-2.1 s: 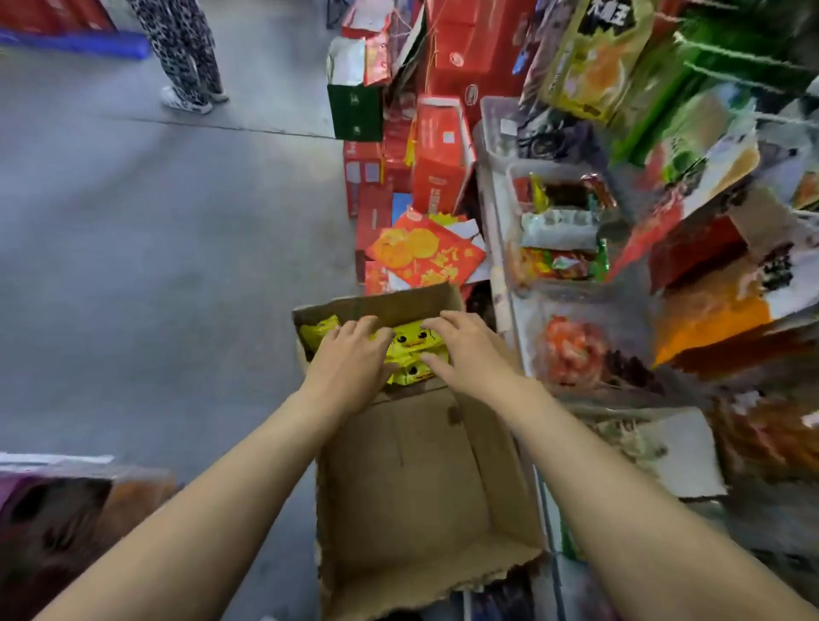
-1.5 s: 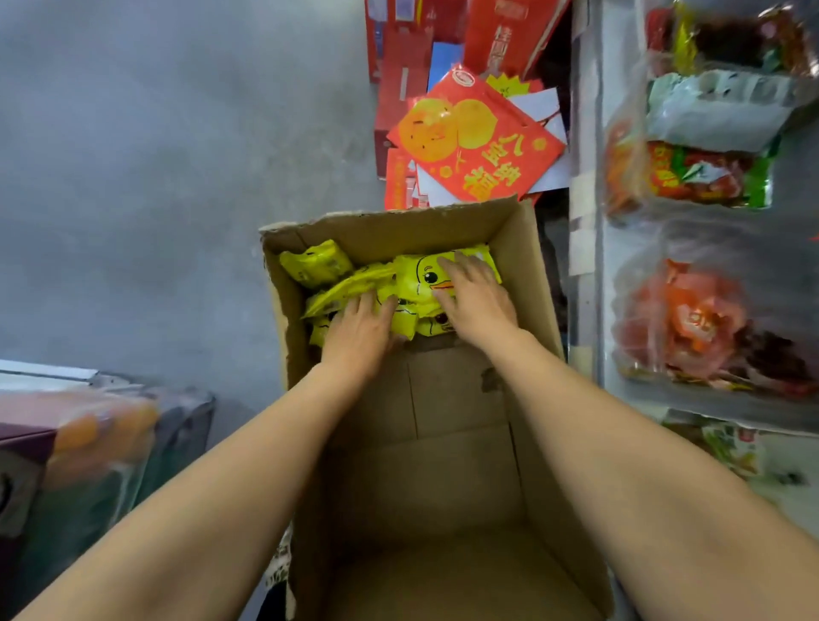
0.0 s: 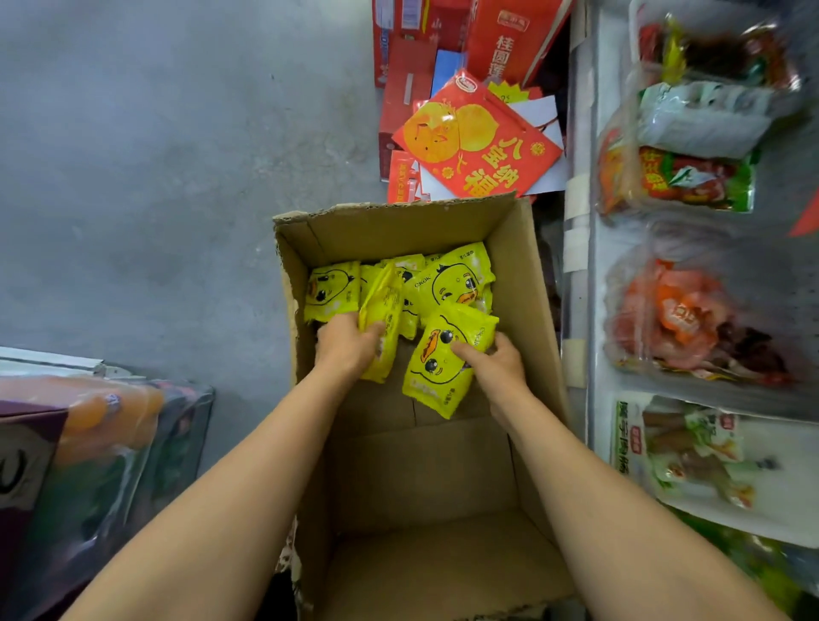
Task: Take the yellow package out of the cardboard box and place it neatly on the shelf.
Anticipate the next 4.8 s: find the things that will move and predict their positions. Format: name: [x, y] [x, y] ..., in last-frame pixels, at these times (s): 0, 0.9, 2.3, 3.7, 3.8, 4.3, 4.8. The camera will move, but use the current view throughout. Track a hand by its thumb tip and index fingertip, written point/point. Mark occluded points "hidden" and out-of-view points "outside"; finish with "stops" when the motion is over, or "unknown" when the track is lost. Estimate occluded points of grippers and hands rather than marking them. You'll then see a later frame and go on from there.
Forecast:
yellow duck wipes pack: [380, 323] outside hidden hidden hidden hidden hidden
yellow duck wipes pack: [448, 359] outside hidden hidden hidden hidden hidden
left hand: [380, 319]/[371, 337] outside unknown
right hand: [451, 346]/[466, 334] outside unknown

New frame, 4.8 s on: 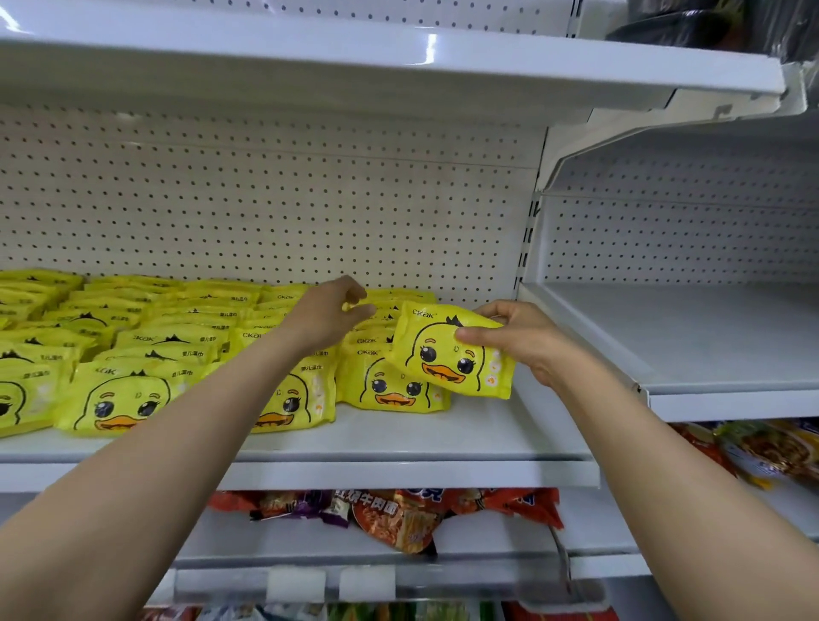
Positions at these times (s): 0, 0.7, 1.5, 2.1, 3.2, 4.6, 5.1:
yellow duck wipes pack: [453, 350] [386, 404] stops
left hand: [374, 306]/[364, 294] [375, 402]/[369, 357] [373, 396]/[363, 349] [276, 360]/[280, 302] unknown
right hand: [456, 337]/[466, 321] [389, 395]/[393, 353] [389, 394]/[394, 352] [327, 338]/[327, 302] outside outside outside

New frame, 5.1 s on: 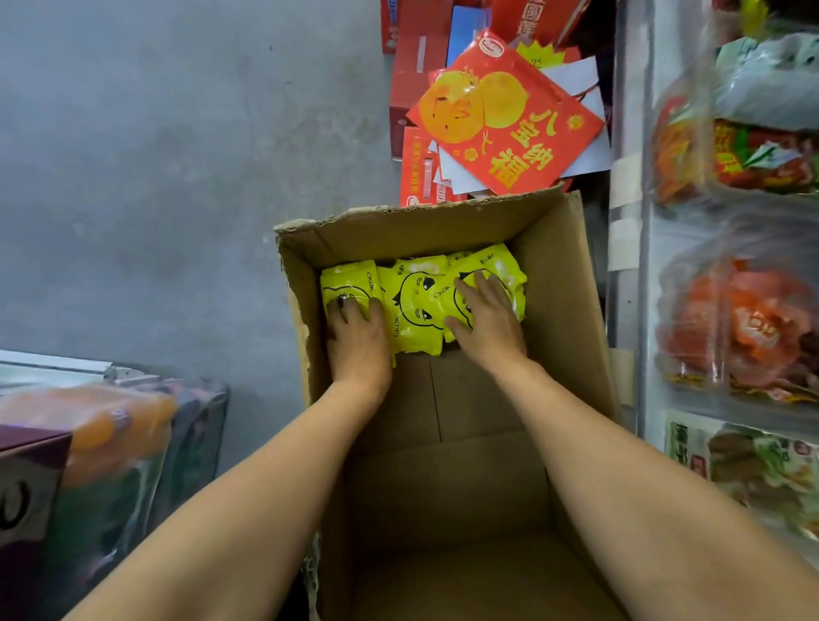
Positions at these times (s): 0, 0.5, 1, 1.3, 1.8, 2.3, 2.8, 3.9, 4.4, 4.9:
yellow duck wipes pack: [352, 292] [370, 325] [400, 371] [417, 404] outside hidden hidden hidden hidden hidden
yellow duck wipes pack: [484, 282] [472, 293] [466, 337] [497, 391] outside hidden hidden hidden hidden hidden
left hand: [367, 346]/[370, 301] [378, 334]/[387, 290] [408, 363]/[391, 328] [435, 384]/[406, 358] outside unknown
right hand: [449, 316]/[458, 279] [456, 325]/[505, 275] [457, 331]/[472, 287] [478, 362]/[494, 349] outside unknown

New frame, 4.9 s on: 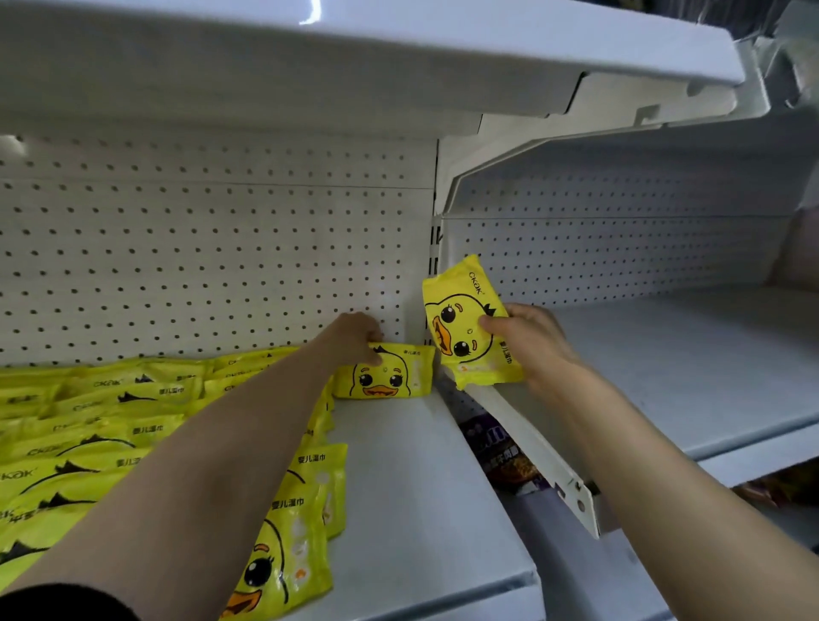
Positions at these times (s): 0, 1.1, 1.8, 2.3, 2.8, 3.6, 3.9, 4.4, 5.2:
yellow duck wipes pack: [470, 323] [422, 343] [383, 381] [375, 381] [369, 378] [378, 384] [378, 384] hidden hidden
left hand: [381, 360]/[372, 346] [383, 263]/[384, 278] [367, 364]/[357, 353] [364, 361]/[354, 346] [361, 384]/[340, 346] [214, 354]/[190, 296] outside unknown
right hand: [480, 322]/[476, 315] [423, 333]/[417, 317] [385, 369]/[388, 349] [384, 398]/[383, 344] [381, 391]/[384, 338] [279, 316]/[288, 276] outside unknown

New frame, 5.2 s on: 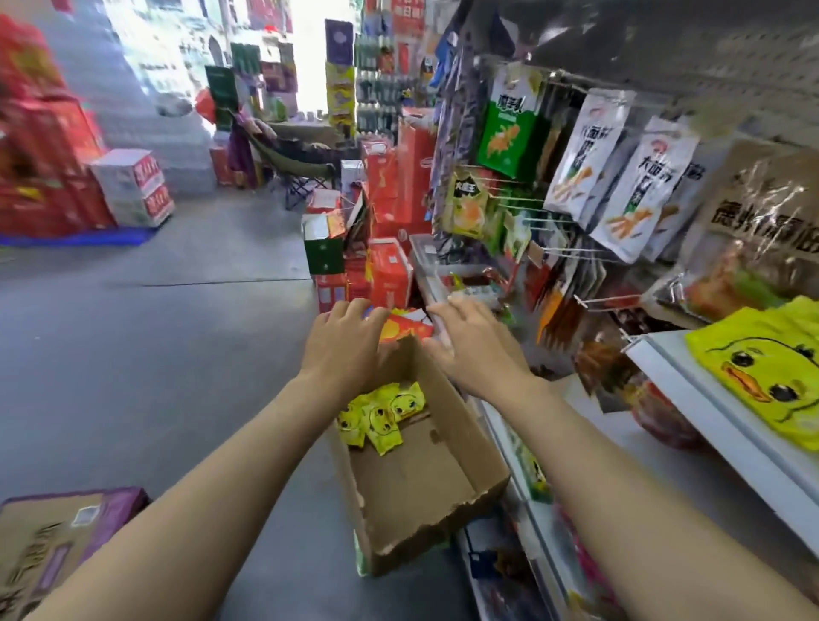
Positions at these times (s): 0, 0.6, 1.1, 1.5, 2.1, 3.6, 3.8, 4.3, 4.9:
yellow duck wipes pack: [352, 423] [352, 423] [352, 423] [348, 419] [361, 429] [483, 454] [588, 547] hidden hidden
yellow duck wipes pack: [381, 426] [381, 426] [381, 426] [384, 448] [386, 467] [588, 501] outside hidden hidden
left hand: [395, 341]/[385, 309] [381, 373]/[372, 358] [373, 428]/[348, 411] [365, 424]/[335, 410] [360, 423]/[365, 389] [480, 484]/[495, 473] outside/[632, 617] unknown
right hand: [424, 335]/[432, 303] [407, 367]/[411, 357] [387, 418]/[389, 400] [390, 433]/[390, 418] [394, 460]/[394, 442] [583, 509]/[584, 502] outside unknown

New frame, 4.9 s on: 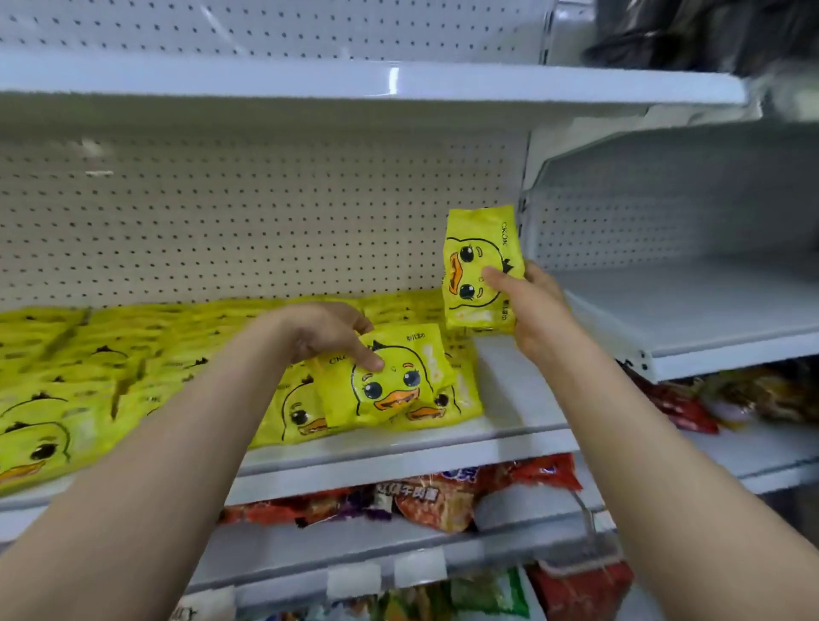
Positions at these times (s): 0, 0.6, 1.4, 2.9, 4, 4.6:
yellow duck wipes pack: [384, 374] [485, 309] [481, 319] hidden hidden hidden
yellow duck wipes pack: [482, 269] [567, 243] [552, 253] [493, 322] [503, 322] hidden
left hand: [386, 364]/[372, 332] [489, 305]/[475, 291] [479, 315]/[472, 290] [476, 315]/[465, 304] [390, 296]/[379, 259] outside
right hand: [481, 274]/[489, 261] [565, 250]/[569, 241] [549, 261]/[545, 253] [490, 323]/[486, 303] [429, 274]/[421, 253] outside

